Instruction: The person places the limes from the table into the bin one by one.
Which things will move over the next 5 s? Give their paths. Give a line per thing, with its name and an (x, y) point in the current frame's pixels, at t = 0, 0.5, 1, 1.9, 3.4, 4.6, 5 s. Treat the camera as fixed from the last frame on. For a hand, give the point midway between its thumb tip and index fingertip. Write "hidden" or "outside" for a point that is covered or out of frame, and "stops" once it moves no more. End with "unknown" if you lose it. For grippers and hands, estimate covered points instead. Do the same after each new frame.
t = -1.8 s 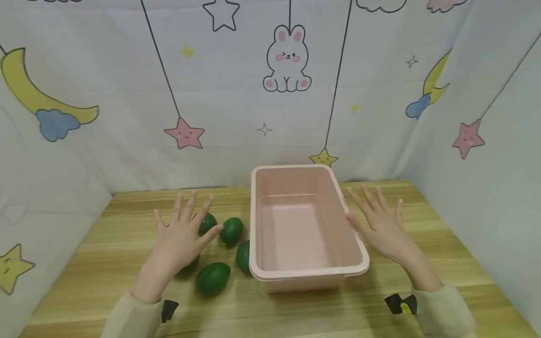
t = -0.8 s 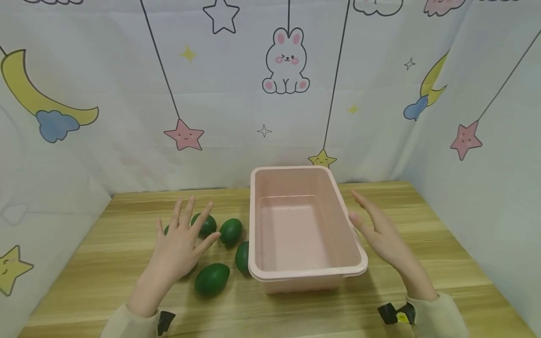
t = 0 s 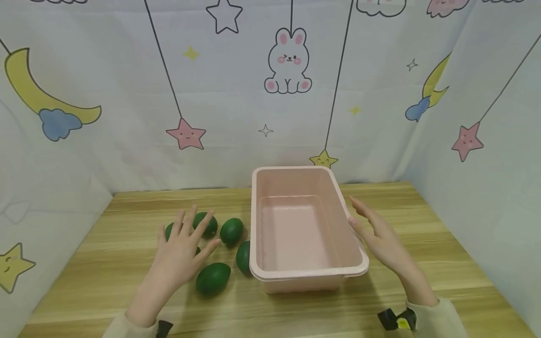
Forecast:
left hand: (215, 224) (215, 233) (216, 240) (218, 253) (225, 268) (223, 274) (223, 274)
right hand: (344, 207) (342, 211) (343, 213) (345, 217) (347, 221) stops

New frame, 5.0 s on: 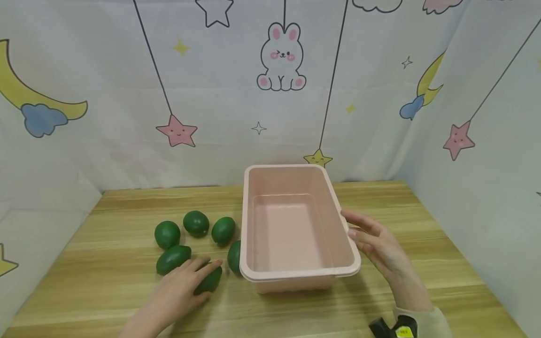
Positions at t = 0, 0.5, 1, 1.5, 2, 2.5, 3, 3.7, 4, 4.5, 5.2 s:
large green lime: (206, 279) (206, 279) (208, 276) (208, 267) (210, 255) (210, 246) (210, 237) (212, 222) (214, 218) (219, 211) (231, 200)
left hand: (214, 275) (214, 274) (215, 272) (216, 263) (217, 253) (216, 244) (216, 235) (218, 221) (220, 217) (225, 210) (236, 200)

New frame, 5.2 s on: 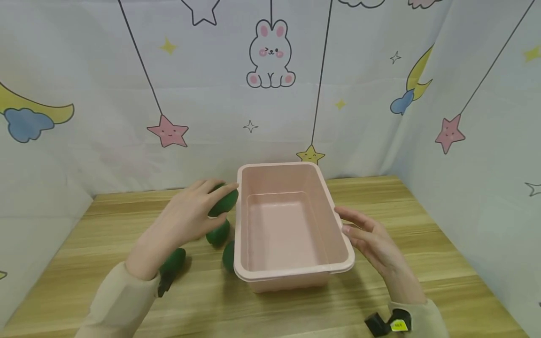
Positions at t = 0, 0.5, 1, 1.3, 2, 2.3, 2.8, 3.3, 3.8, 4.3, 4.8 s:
large green lime: (221, 199) (231, 190) (244, 187) (251, 187) (260, 186) (267, 185) (274, 187) (285, 196) (293, 209) (298, 211) (301, 212)
left hand: (228, 199) (239, 191) (249, 189) (256, 190) (266, 189) (271, 189) (276, 193) (285, 202) (291, 214) (297, 214) (298, 213)

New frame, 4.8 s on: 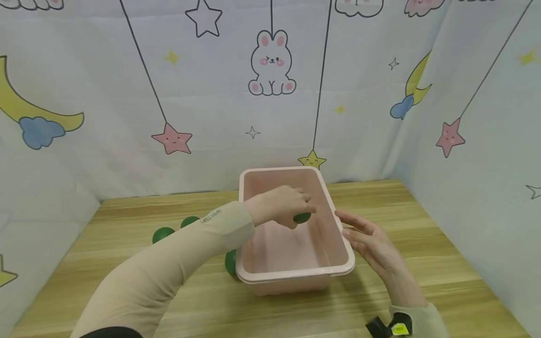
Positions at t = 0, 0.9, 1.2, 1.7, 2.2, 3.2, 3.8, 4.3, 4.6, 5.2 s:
large green lime: (299, 213) (297, 244) stops
left hand: (299, 216) (302, 216) (301, 218) (304, 219) (299, 213) (278, 210) (261, 209) (249, 210) (244, 212) (234, 219)

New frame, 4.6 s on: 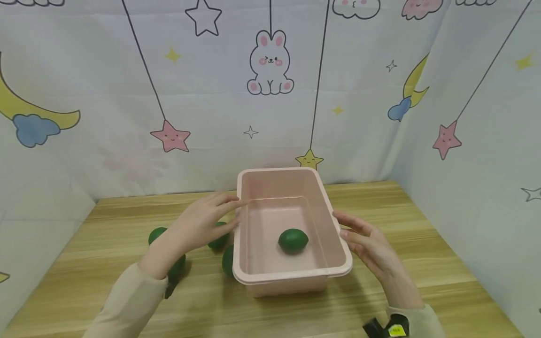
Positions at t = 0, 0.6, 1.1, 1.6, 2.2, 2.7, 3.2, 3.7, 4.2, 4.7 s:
left hand: (240, 211) (230, 218) (226, 226) (228, 236) (231, 246) (233, 253) stops

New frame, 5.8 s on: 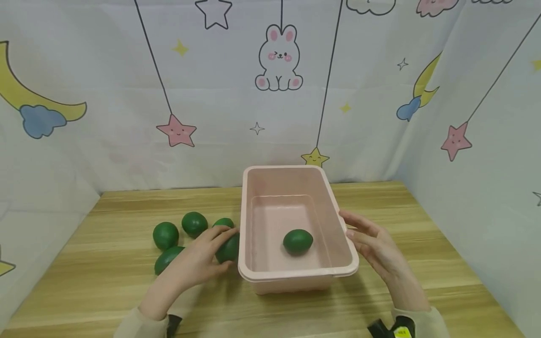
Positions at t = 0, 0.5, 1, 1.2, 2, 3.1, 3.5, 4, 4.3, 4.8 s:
large green lime: (228, 248) (225, 243) (217, 236) (216, 234) (216, 223) (222, 212) (224, 209) (226, 204) (231, 201) (239, 198)
left hand: (232, 243) (227, 240) (218, 233) (218, 230) (218, 221) (223, 210) (226, 206) (228, 201) (232, 199) (241, 197)

